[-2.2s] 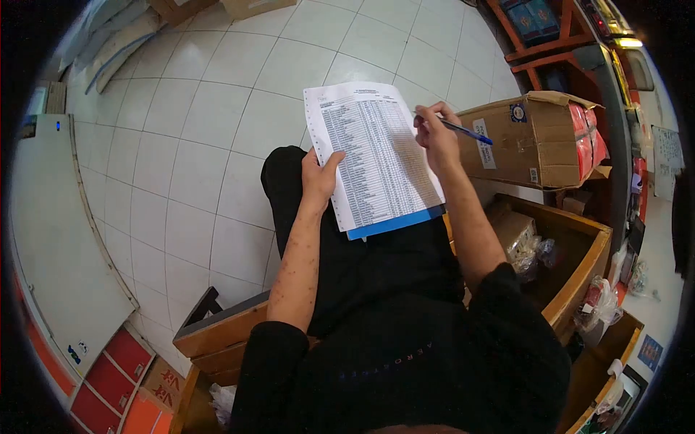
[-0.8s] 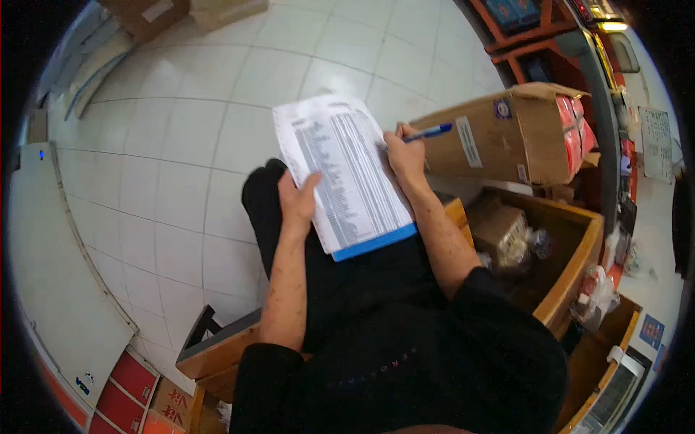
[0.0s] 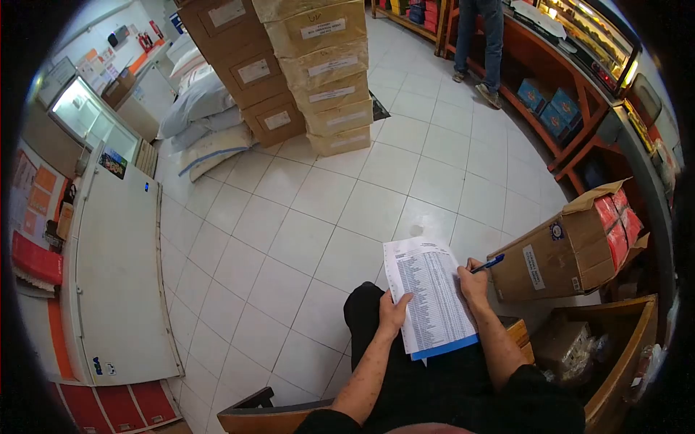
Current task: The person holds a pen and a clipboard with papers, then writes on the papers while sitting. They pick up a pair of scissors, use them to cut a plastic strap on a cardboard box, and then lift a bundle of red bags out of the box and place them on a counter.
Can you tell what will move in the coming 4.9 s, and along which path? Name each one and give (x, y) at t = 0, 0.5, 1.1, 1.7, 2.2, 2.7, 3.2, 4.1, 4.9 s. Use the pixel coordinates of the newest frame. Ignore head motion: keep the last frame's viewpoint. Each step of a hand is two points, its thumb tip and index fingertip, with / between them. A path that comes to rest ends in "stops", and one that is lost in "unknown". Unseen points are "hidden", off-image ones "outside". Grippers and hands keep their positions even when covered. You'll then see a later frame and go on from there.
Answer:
blue clipboard with printed papers: (430, 298) (430, 298) (431, 297) (431, 297) (437, 306) (444, 318) (451, 302) (448, 359) (432, 343)
blue pen: (485, 266) (485, 265) (485, 264) (495, 268) (494, 271) (506, 285) (519, 296) (548, 361) (513, 353)
left hand: (410, 294)/(409, 286) (409, 295)/(409, 287) (411, 294)/(410, 287) (411, 294)/(409, 287) (416, 305)/(414, 295) (422, 316)/(419, 308) (420, 307)/(415, 296) (405, 378)/(403, 361) (406, 353)/(402, 342)
right hand: (462, 268)/(470, 275) (462, 269)/(471, 276) (463, 269)/(470, 276) (474, 260)/(473, 266) (471, 267)/(472, 270) (485, 275)/(484, 284) (491, 296)/(501, 288) (510, 350)/(530, 337) (497, 325)/(492, 328)

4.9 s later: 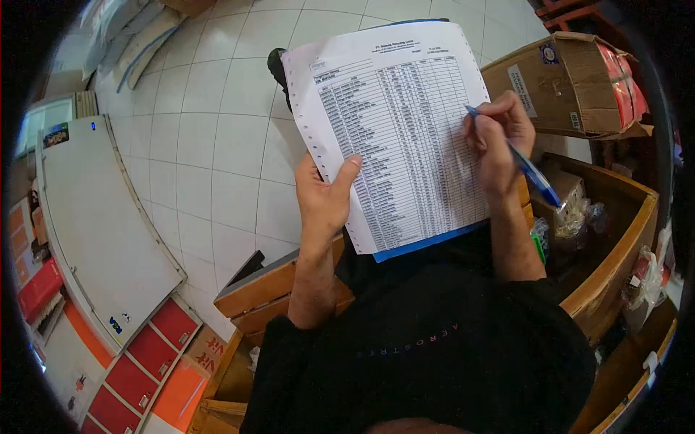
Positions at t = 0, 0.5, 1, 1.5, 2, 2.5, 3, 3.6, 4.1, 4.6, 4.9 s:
blue pen: (518, 158) (511, 130) (507, 128) (517, 123) (517, 125) (516, 122) (515, 123) (515, 122) (544, 166) (510, 183) (511, 184)
left hand: (356, 155)/(351, 142) (349, 151)/(343, 139) (349, 149)/(345, 137) (356, 169)/(349, 147) (351, 152)/(350, 137) (364, 177)/(350, 147) (372, 192)/(352, 151) stops
right hand: (487, 108)/(480, 115) (471, 98)/(473, 120) (467, 97)/(472, 118) (504, 85)/(495, 103) (495, 85)/(490, 104) (490, 84)/(487, 102) (490, 83)/(486, 101) (490, 83)/(485, 102) (512, 126)/(524, 158) (480, 151)/(486, 171) (483, 151)/(488, 172)

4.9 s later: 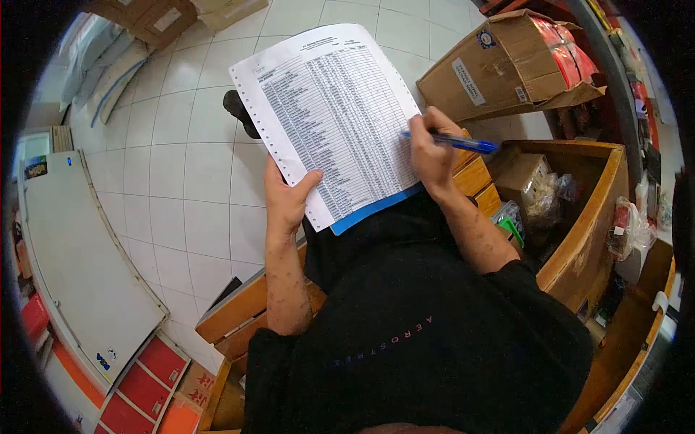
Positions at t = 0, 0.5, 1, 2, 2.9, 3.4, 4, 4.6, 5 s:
blue clipboard with printed papers: (331, 127) (334, 127) (334, 127) (368, 64) (535, 289) (528, 300) stops
blue pen: (452, 141) (465, 137) (465, 137) (468, 91) (524, 346) (496, 360) (499, 361) stops
left hand: (319, 171)/(298, 142) (318, 173)/(300, 148) (321, 177)/(300, 147) (344, 82)/(331, 58) (591, 278)/(585, 276) (575, 281)/(589, 265) (608, 191)/(613, 182) (585, 153)/(587, 146) (529, 60)/(531, 59)
right hand: (418, 117)/(427, 135) (430, 113)/(438, 132) (428, 112)/(441, 132) (443, 71)/(428, 67) (549, 330)/(537, 342) (515, 373)/(520, 371) (555, 343)/(556, 348) (637, 240)/(632, 240) unknown

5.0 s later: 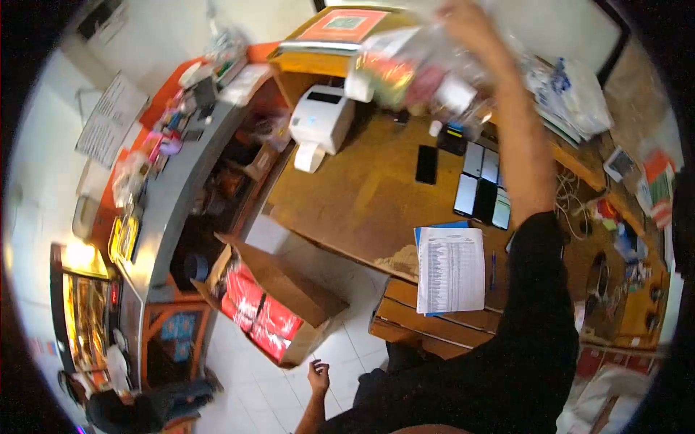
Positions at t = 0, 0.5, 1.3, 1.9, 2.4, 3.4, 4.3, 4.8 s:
clear plastic bag of items: (426, 78) (480, 32) (406, 54) hidden hidden hidden hidden hidden
left hand: (326, 366)/(319, 361) (324, 384)/(319, 382) (290, 415)/(286, 415) (279, 402)/(281, 405) (314, 417)/(317, 419) outside outside (192, 418)/(195, 416)
right hand: (441, 12)/(442, 13) (489, 25)/(497, 14) (371, 114)/(396, 90) (339, 212)/(347, 196) (313, 229)/(324, 211) (206, 387)/(209, 379) (210, 426)/(209, 421) (229, 420)/(232, 417)

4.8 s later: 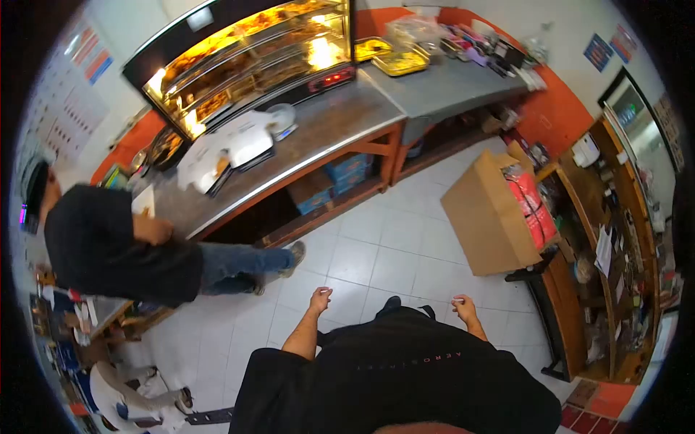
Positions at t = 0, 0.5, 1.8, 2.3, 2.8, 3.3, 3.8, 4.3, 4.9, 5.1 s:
left hand: (332, 290)/(328, 289) (358, 198)/(356, 199) (453, 77)/(451, 77) (451, 80)/(446, 81) (429, 154)/(420, 158) (350, 236)/(340, 241) (357, 372)/(365, 370) (180, 371)/(182, 371) (124, 345)/(124, 345) (115, 339)/(115, 339)
right hand: (452, 301)/(454, 298) (477, 177)/(476, 174) (500, 94)/(499, 100) (498, 87)/(498, 94) (431, 78)/(430, 80) (375, 173)/(375, 177) (211, 294)/(214, 295) (194, 308)/(202, 313) (115, 298)/(120, 299) (105, 300)/(109, 300)

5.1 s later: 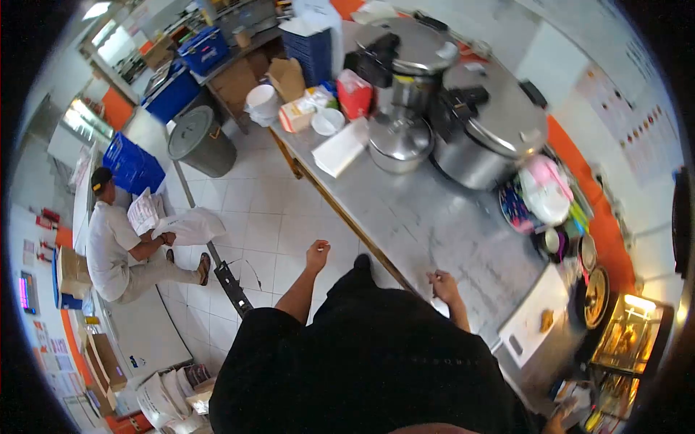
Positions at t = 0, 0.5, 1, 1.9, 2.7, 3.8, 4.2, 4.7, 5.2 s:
small scissors: hidden hidden hidden hidden (152, 81) (152, 81) (152, 81) (157, 81) (128, 78)
left hand: (329, 246)/(327, 243) (289, 251)/(288, 252) (229, 252)/(229, 252) (168, 144)/(170, 147) (151, 152)/(152, 155) (130, 132)/(133, 131) (143, 124)/(145, 128) (140, 149)/(141, 153) (156, 165)/(161, 168)
right hand: (429, 274)/(432, 284) (350, 206)/(355, 219) (258, 182)/(268, 192) (187, 104)/(191, 114) (192, 111)/(195, 115) (150, 108)/(152, 109) (135, 79)/(137, 79) (153, 83)/(155, 83) (127, 79)/(129, 77)

